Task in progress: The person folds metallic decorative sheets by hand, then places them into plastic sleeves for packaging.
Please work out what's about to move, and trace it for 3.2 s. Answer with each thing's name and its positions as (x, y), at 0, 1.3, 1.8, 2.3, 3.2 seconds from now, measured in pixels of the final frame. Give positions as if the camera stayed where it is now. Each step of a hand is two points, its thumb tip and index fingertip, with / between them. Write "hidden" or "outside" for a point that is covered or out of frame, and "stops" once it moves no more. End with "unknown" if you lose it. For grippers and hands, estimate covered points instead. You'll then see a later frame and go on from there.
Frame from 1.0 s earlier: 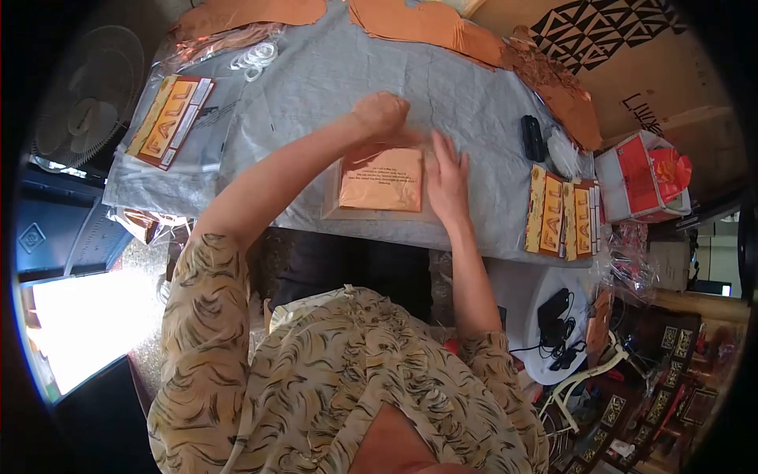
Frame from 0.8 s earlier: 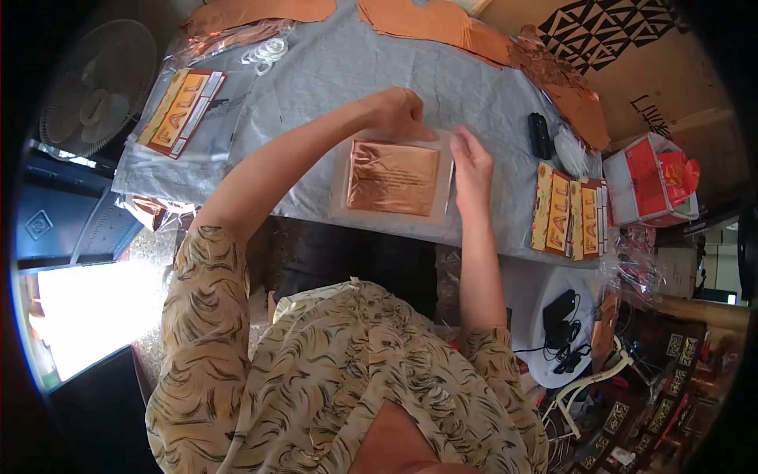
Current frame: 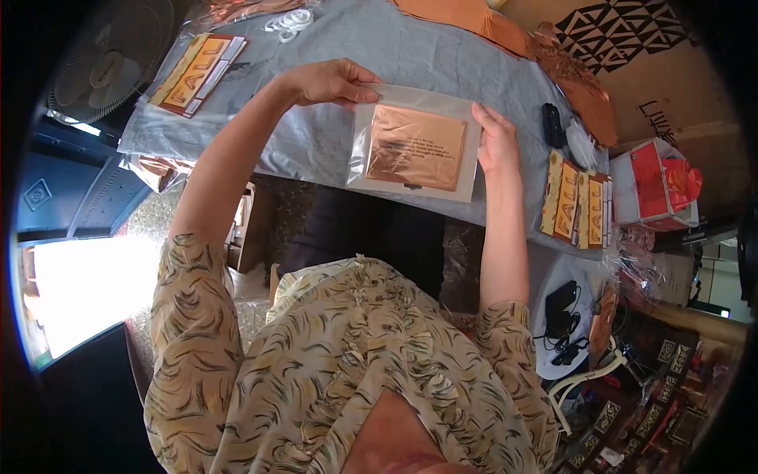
clear plastic sleeve with folded copper foil sheet: (416, 147) (359, 167) (203, 146) (145, 240) (219, 222)
left hand: (377, 100)/(387, 98) (284, 133)/(292, 148) (135, 191)/(153, 179) (143, 290)/(148, 281) (216, 254)/(221, 249)
right hand: (476, 105)/(466, 102) (417, 88)/(404, 87) (558, 442)/(507, 386) outside unknown

